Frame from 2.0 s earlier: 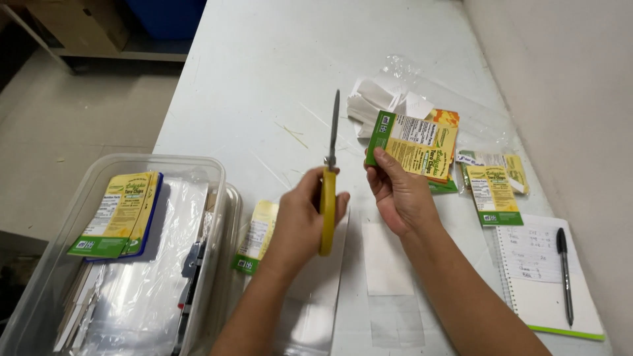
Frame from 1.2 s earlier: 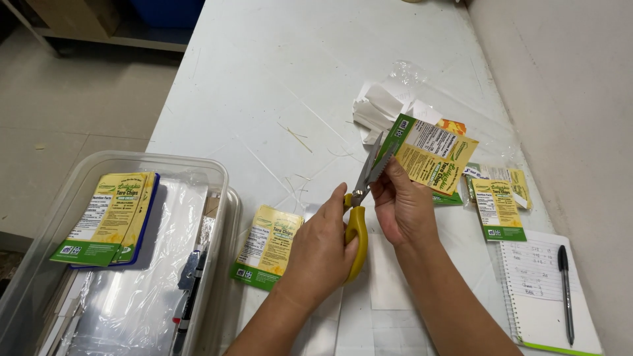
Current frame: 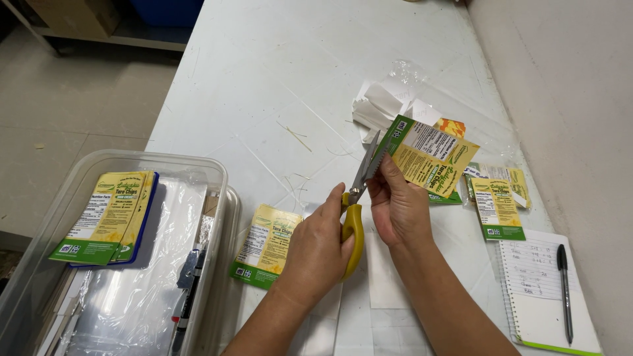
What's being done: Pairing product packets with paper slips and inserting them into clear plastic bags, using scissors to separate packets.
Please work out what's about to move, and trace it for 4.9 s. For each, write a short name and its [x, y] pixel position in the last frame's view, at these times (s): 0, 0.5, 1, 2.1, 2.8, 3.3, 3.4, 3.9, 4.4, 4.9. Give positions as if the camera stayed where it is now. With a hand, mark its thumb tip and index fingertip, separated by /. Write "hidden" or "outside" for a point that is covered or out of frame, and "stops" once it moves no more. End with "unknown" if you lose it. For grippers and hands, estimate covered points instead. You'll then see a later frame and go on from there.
yellow-handled scissors: [353, 203] [352, 202] [353, 202] [349, 199] [346, 198] [344, 196] [328, 189] [295, 168] [314, 178] [358, 206]
yellow and green taro chips label: [430, 155] [430, 156] [429, 155] [414, 161] [404, 164] [400, 164] [393, 162] [361, 177] [367, 172] [417, 166]
left hand: [350, 234]/[340, 185] [349, 233]/[343, 189] [349, 234]/[345, 192] [347, 229]/[344, 188] [346, 225]/[348, 192] [360, 218]/[340, 193] [350, 206]/[346, 188] [325, 190]/[304, 160] [339, 202]/[318, 164] [360, 237]/[349, 183]
right hand: [383, 157]/[393, 143] [383, 158]/[394, 145] [383, 157]/[394, 146] [371, 166]/[386, 148] [360, 172]/[374, 152] [356, 162]/[360, 155] [356, 168]/[362, 165] [330, 214]/[332, 195] [360, 179]/[358, 164] [412, 150]/[418, 132]

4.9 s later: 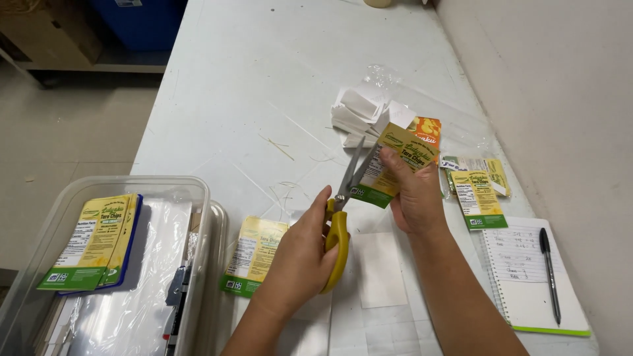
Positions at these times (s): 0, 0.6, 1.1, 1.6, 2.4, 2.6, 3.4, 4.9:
yellow-handled scissors: [338, 211] [339, 211] [339, 212] [339, 212] [337, 209] [337, 209] [335, 207] [272, 192]
yellow and green taro chips label: [392, 166] [390, 168] [390, 168] [389, 169] [381, 173] [381, 173] [374, 176] [369, 191]
left hand: [342, 240]/[328, 188] [337, 242]/[327, 191] [336, 242]/[328, 193] [335, 241]/[331, 194] [334, 239]/[331, 194] [335, 239]/[331, 195] [332, 237]/[335, 194] [270, 202]/[265, 193]
right hand: [385, 152]/[390, 134] [381, 154]/[386, 137] [380, 153]/[390, 135] [379, 152]/[387, 134] [368, 157]/[367, 145] [368, 158]/[369, 145] [360, 162]/[361, 149] [371, 164]/[360, 173]

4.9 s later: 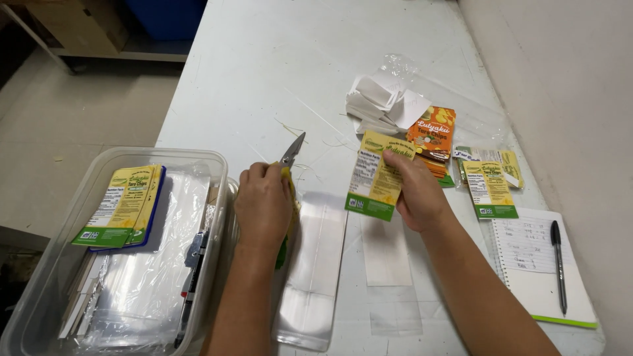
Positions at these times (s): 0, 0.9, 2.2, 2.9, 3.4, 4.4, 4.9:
yellow and green taro chips label: [379, 175] [381, 227] [381, 227] [380, 224] [379, 223] [382, 223] [383, 229]
left hand: [283, 182]/[278, 174] [354, 205]/[358, 205] [355, 205]/[358, 207] [356, 204]/[360, 206] [356, 205]/[356, 206] [350, 211]/[355, 212] [351, 217]/[355, 219]
right hand: [383, 148]/[371, 158] [358, 201]/[360, 199] [359, 203]/[363, 201] [362, 201]/[365, 199] [357, 201]/[361, 200] [363, 210]/[364, 209] [361, 220]/[362, 215]

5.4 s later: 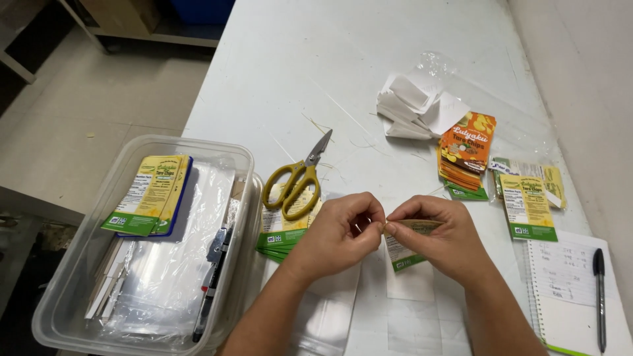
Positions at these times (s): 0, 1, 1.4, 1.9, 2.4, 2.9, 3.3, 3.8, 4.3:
yellow and green taro chips label: [409, 242] [382, 190] [391, 183] [392, 187] [396, 217] [418, 246] [414, 259] stops
left hand: [381, 226]/[381, 228] [370, 205]/[374, 205] [355, 187]/[356, 192] [389, 215]/[374, 186] [381, 208]/[383, 201] [394, 241]/[386, 225] [389, 260]/[399, 256] [387, 269]/[406, 260] [389, 273]/[403, 257]
right hand: [386, 230]/[389, 224] [393, 207]/[393, 191] [405, 201]/[396, 194] [408, 202]/[398, 187] [397, 208]/[403, 205] [431, 246]/[446, 224] [427, 268]/[429, 253] [424, 273]/[429, 254] [423, 272]/[428, 253]

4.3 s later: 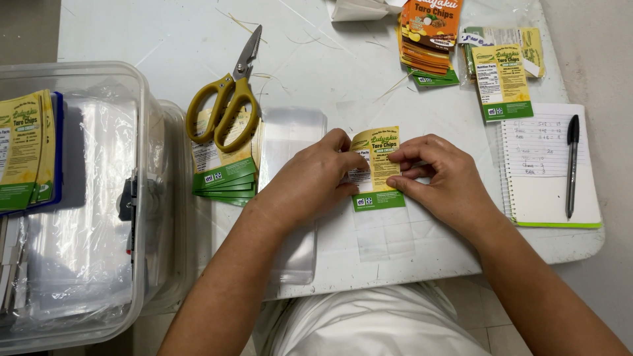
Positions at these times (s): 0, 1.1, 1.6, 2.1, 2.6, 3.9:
left hand: [351, 190]/[365, 169] [348, 190]/[363, 158] [350, 189]/[361, 155] [350, 189]/[362, 154] [349, 190]/[361, 155] [338, 198]/[353, 200]
right hand: [389, 181]/[393, 159] [393, 182]/[391, 156] [393, 182]/[391, 153] [393, 182]/[392, 153] [392, 182]/[392, 151] [363, 146]/[362, 143]

